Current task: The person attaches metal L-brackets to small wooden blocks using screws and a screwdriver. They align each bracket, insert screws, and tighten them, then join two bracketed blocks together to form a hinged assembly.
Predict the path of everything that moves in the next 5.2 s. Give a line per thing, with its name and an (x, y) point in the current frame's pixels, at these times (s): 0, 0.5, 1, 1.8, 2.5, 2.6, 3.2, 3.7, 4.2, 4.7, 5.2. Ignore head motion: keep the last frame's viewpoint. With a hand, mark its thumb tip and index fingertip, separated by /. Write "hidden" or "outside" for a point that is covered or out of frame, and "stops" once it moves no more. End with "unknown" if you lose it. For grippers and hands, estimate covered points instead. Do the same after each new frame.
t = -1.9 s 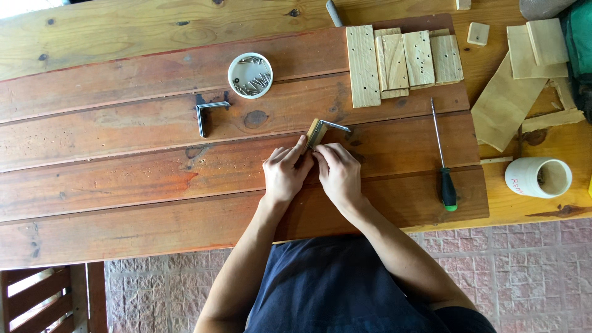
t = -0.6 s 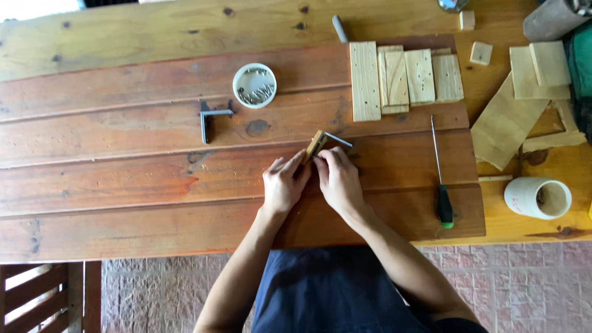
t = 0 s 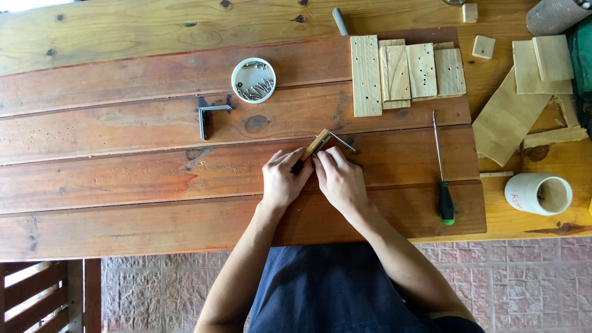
small wooden block with metal L-bracket: (316, 144) (317, 144) (319, 144) (375, 154) (287, 150) (287, 147) stops
screwdriver with black and green handle: (440, 174) (440, 174) (440, 174) (446, 176) (356, 187) (341, 185) (333, 200) (326, 204) stops
left hand: (311, 159)/(308, 150) (311, 160)/(308, 149) (313, 159)/(310, 150) (366, 167)/(365, 157) (284, 161)/(277, 153) (280, 160)/(274, 151) (276, 159)/(274, 151) (276, 158)/(274, 150) (278, 158)/(274, 148) stops
right hand: (314, 159)/(315, 157) (313, 161)/(318, 158) (319, 159)/(321, 163) (444, 197)/(470, 189) (369, 206)/(367, 191) (353, 206)/(350, 194) (346, 216)/(343, 207) (337, 221)/(335, 210) stops

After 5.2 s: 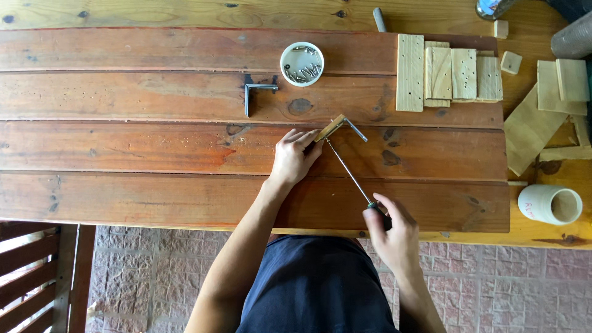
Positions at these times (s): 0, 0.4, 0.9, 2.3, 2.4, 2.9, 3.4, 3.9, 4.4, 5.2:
right hand: (376, 209)/(373, 197) (373, 207)/(380, 202) (376, 205)/(384, 200) (374, 207)/(369, 196) (373, 207)/(374, 192) (369, 207)/(378, 193) (382, 196)/(374, 192) (367, 210)/(371, 193) (360, 214)/(368, 193) (360, 209)/(370, 189)

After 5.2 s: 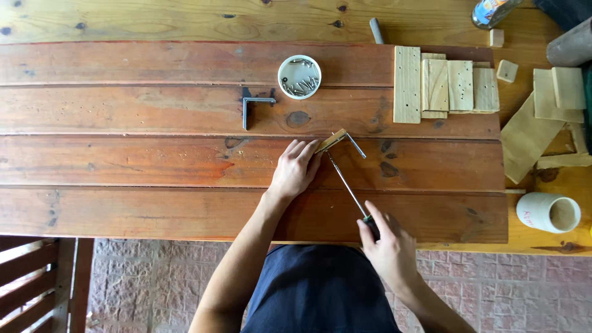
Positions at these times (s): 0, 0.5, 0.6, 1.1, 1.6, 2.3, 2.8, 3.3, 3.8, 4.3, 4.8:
right hand: (359, 222)/(368, 202) (366, 222)/(363, 204) (367, 222)/(362, 205) (359, 219)/(364, 200) (376, 209)/(364, 200) (366, 216)/(361, 201) (360, 216)/(362, 201) (369, 212)/(362, 200) (364, 213)/(363, 200) (368, 219)/(361, 200) (366, 214)/(361, 199)

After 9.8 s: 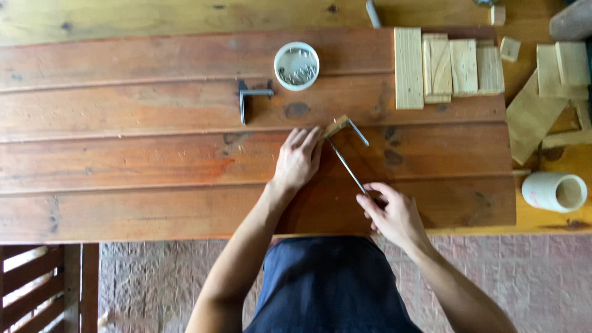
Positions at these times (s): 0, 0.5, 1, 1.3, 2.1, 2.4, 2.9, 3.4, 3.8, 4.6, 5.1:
small wooden block with metal L-bracket: (334, 129) (332, 127) (332, 129) (336, 136) (409, 131) (371, 123) (322, 120) (319, 122) (298, 137) (288, 153) (280, 159)
screwdriver with black and green handle: (362, 189) (361, 194) (360, 203) (402, 196) (479, 164) (485, 164) stops
long pale wooden block with drilled holes: (409, 68) (409, 68) (409, 68) (409, 68) (409, 68) (409, 68) (411, 65) (379, 102) (358, 160) (346, 171) (346, 169)
left hand: (320, 140)/(323, 126) (320, 139)/(324, 125) (321, 141)/(323, 126) (326, 147)/(330, 136) (397, 141)/(403, 128) (363, 136)/(364, 124) (317, 134)/(314, 123) (315, 134)/(312, 123) (291, 151)/(288, 142) (282, 164)/(277, 152) (273, 169)/(269, 157)
right hand: (360, 202)/(366, 190) (366, 192)/(350, 193) (357, 226)/(357, 214) (395, 212)/(403, 201) (471, 177)/(482, 171) (456, 158)/(470, 146) (394, 110)/(408, 92) (393, 139)/(394, 131) (397, 173)/(393, 143) (380, 190)/(377, 158) (381, 185)/(376, 152)

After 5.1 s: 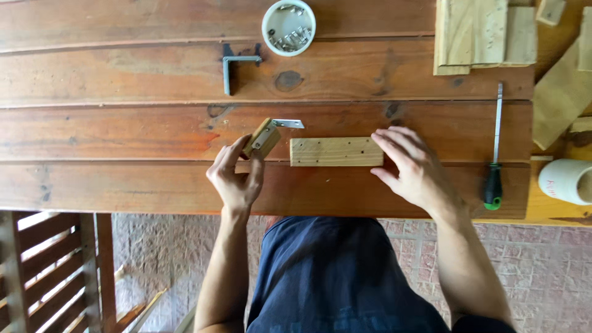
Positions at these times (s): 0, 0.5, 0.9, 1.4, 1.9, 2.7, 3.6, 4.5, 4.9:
small wooden block with metal L-bracket: (262, 140) (278, 153) (284, 152) (288, 153) stops
left hand: (255, 150)/(249, 138) (274, 161)/(272, 148) (298, 160)/(277, 136) (306, 168)/(295, 132) (309, 167)/(296, 138) (311, 169)/(293, 140) (311, 163)/(297, 132) (309, 164)/(292, 140) (309, 165)/(293, 138)
right hand: (375, 171)/(371, 135) (320, 164)/(314, 141) (320, 150)/(317, 144) (323, 146)/(317, 141) (322, 144)/(317, 141) (326, 146)/(322, 137) (292, 44)/(290, 39) (308, 147)/(303, 144) (305, 146)/(303, 145)

